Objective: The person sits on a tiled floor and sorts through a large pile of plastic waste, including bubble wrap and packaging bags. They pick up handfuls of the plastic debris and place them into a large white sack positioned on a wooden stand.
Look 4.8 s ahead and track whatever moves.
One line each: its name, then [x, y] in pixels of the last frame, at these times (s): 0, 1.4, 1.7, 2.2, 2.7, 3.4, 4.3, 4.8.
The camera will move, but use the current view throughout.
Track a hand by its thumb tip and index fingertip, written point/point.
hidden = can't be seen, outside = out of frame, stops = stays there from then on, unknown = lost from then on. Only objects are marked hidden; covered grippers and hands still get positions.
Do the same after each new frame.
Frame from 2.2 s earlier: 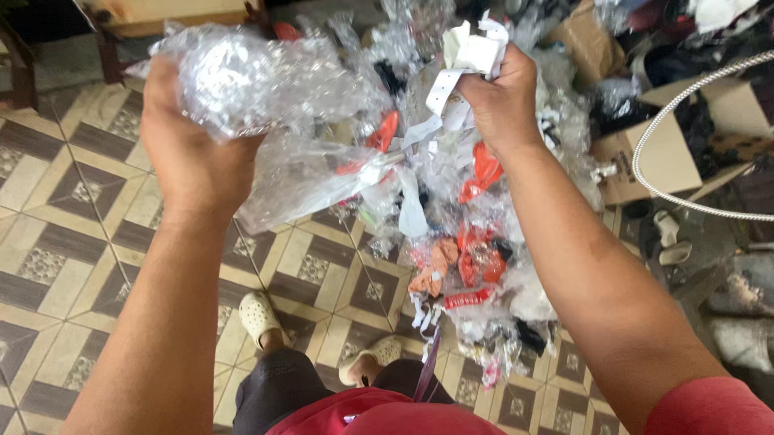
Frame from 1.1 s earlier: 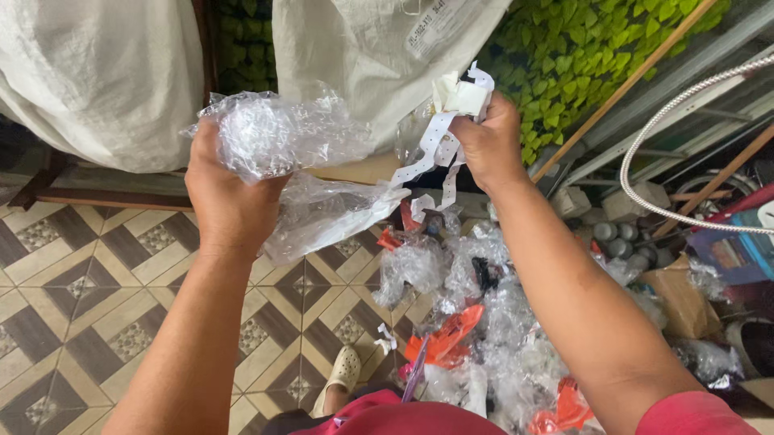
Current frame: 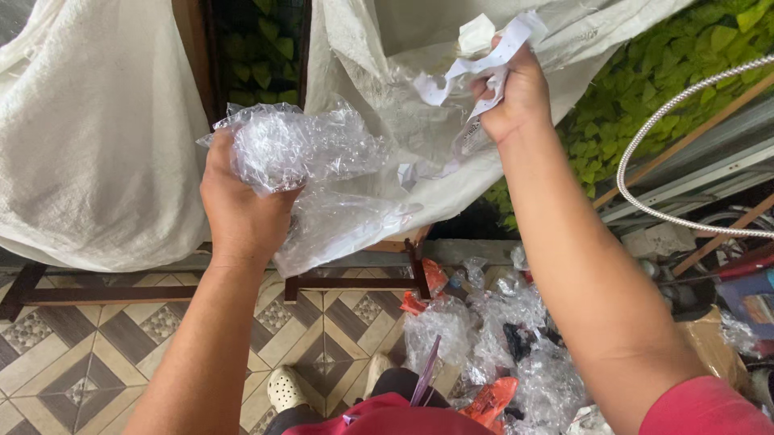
crumpled clear plastic bundle: [300, 155] [304, 85] outside [448, 14] outside hidden hidden hidden
bunch of white paper strips: [484, 60] [468, 137] [458, 149] [438, 175] [477, 119] [491, 63] hidden hidden
large white woven sack: [423, 109] [447, 57] [528, 41] [451, 73] [424, 27] [394, 44] [397, 42] [374, 73]
left hand: [304, 170]/[264, 127] [309, 103]/[271, 62] [376, 33]/outside [400, 16]/outside [452, 101]/[392, 105] [376, 141]/[378, 142] [411, 142]/[405, 112] [419, 173]/[432, 138]
right hand: [505, 36]/[501, 38] [441, 108]/[436, 115] [455, 119]/[450, 127] [445, 101]/[434, 105] [495, 50]/[457, 42] [493, 15]/outside [461, 53]/[464, 39] [517, 172]/[524, 159]

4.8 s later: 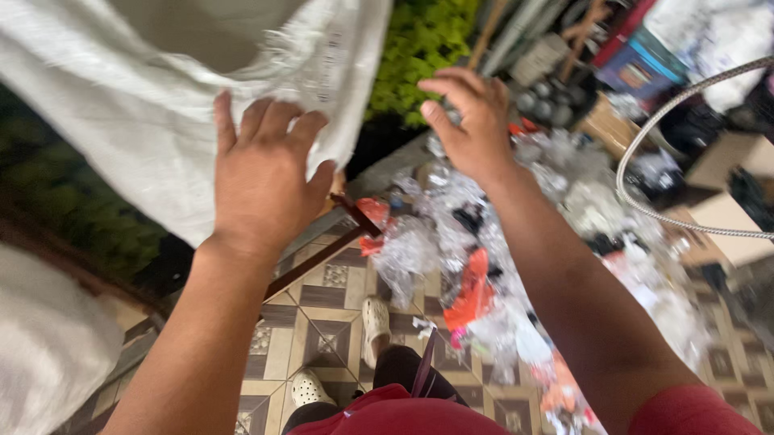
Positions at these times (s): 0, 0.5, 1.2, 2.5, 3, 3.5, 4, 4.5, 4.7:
white plastic wrapper: [530, 338] [530, 338] [530, 338] [530, 338] [530, 338] [554, 296] [607, 288] [627, 281] [580, 254]
left hand: [328, 165]/[320, 120] [411, 212]/[409, 179] [543, 270]/[546, 246] [575, 299]/[572, 278] [564, 291]/[561, 272] [564, 299]/[562, 281] [621, 309]/[616, 262] [610, 278]/[625, 253] [579, 263]/[589, 249]
right hand: [423, 105]/[424, 86] [539, 222]/[550, 199] [645, 330]/[658, 312] [642, 329]/[646, 314] [599, 326]/[602, 311] [585, 327]/[575, 321] [618, 296]/[621, 287] [625, 261]/[595, 254] [572, 286]/[556, 286]

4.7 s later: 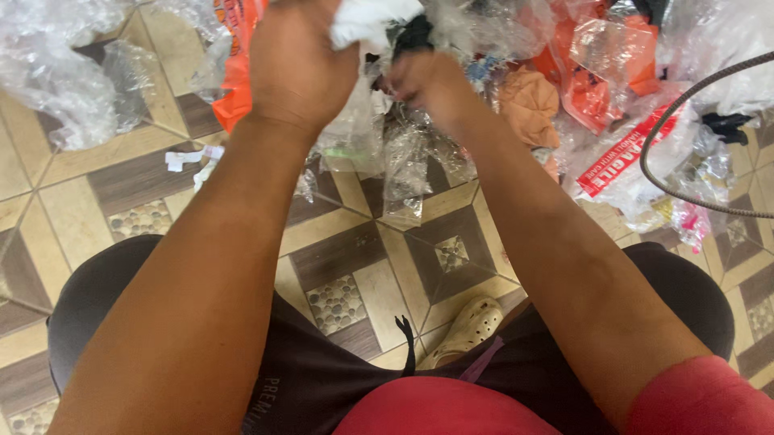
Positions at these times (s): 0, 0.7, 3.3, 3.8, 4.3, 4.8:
white plastic wrapper: [373, 19] [381, 44] hidden hidden hidden [184, 55]
clear plastic bag: [409, 163] [409, 163] [392, 165] [412, 146] [443, 129] [492, 130]
left hand: [363, 43]/[370, 6] [378, 81]/outside outside unknown
right hand: [393, 79]/[386, 81] [437, 31]/[436, 20] [401, 161]/[405, 145] [418, 140]/[421, 117] [452, 110]/[463, 82] [488, 87]/[517, 40]

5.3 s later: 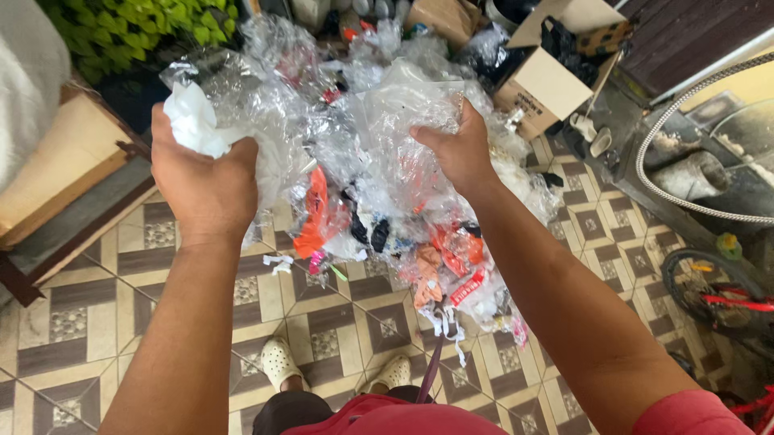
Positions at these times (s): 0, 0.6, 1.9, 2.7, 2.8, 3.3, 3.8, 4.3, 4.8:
white plastic wrapper: [200, 121] [59, 208] outside hidden hidden hidden outside outside hidden
clear plastic bag: [405, 127] [325, 100] outside outside hidden hidden hidden hidden hidden
large white woven sack: [24, 85] [24, 85] [24, 85] [24, 85] [24, 85] [24, 85] outside outside hidden
left hand: [248, 141]/[210, 108] [131, 208]/[57, 175] outside unknown
right hand: [414, 130]/[427, 99] [337, 105]/[342, 60] outside outside outside unknown

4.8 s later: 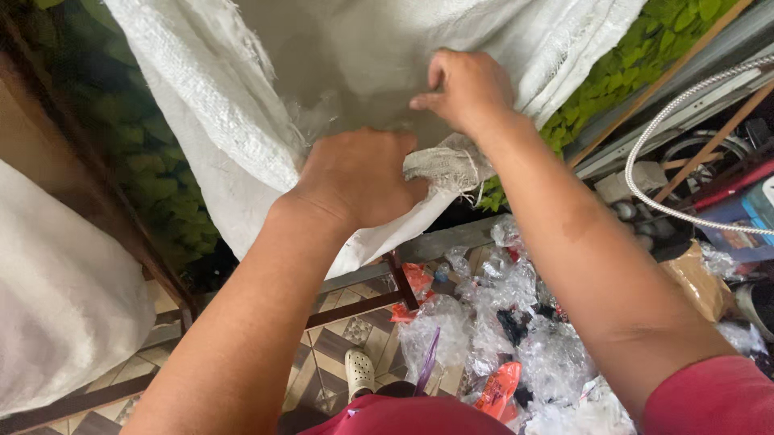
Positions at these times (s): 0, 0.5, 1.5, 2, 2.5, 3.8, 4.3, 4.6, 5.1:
crumpled clear plastic film: hidden hidden hidden hidden hidden hidden [567, 385] [612, 413] outside
large white woven sack: [351, 91] [344, 133] [344, 133] hidden hidden hidden hidden hidden hidden
left hand: [420, 190]/[403, 164] [481, 193]/[486, 165] [632, 390]/[638, 374] [659, 410]/[661, 400] [682, 415]/[683, 402] [594, 396]/[573, 362] [562, 406]/[536, 363] [596, 401]/[586, 394] outside
right hand: [414, 119]/[427, 88] [542, 149]/[542, 136] outside outside outside outside outside outside outside

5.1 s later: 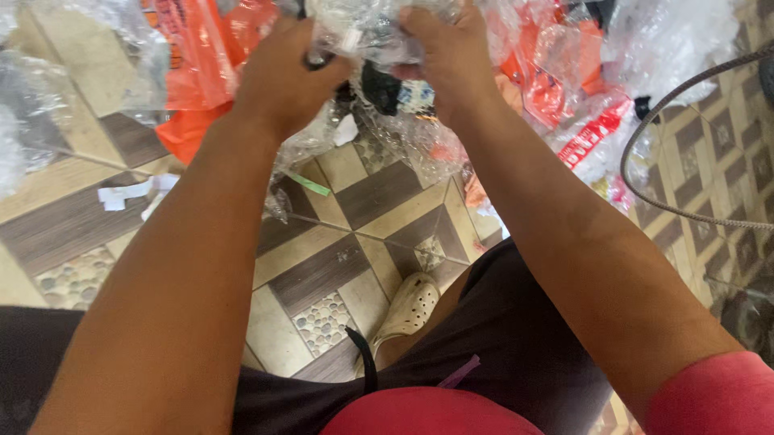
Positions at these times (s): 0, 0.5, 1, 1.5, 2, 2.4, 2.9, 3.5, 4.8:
crumpled clear plastic film: [363, 30] [361, 80] [359, 88] [405, 86] [404, 76] [435, 75] [462, 69] [451, 75] outside
orange plastic bag: [200, 70] [200, 70] [200, 70] [200, 70] [226, 53] [394, 102] [433, 80] [478, 61] hidden
flat translucent white plastic pouch: [308, 135] [308, 135] [308, 135] [308, 135] [308, 135] [308, 135] [303, 92] [283, 102] hidden
green plastic strip: [307, 182] [307, 182] [307, 182] [307, 182] [307, 182] [307, 182] [307, 182] [307, 182] outside
left hand: [351, 79]/[334, 53] [285, 163]/[269, 140] [284, 171]/[288, 154] [335, 26]/[325, 29] [216, 70]/[172, 12] [392, 28]/[392, 24] [318, 99]/[290, 53] [250, 165]/[262, 122] outside
right hand: [404, 7]/outside [384, 65]/[387, 37] [382, 85]/[385, 45] [414, 54]/[422, 22] [413, 62]/[428, 19] [428, 37]/[388, 39] [506, 10]/[509, 9] [471, 37]/[485, 41] outside

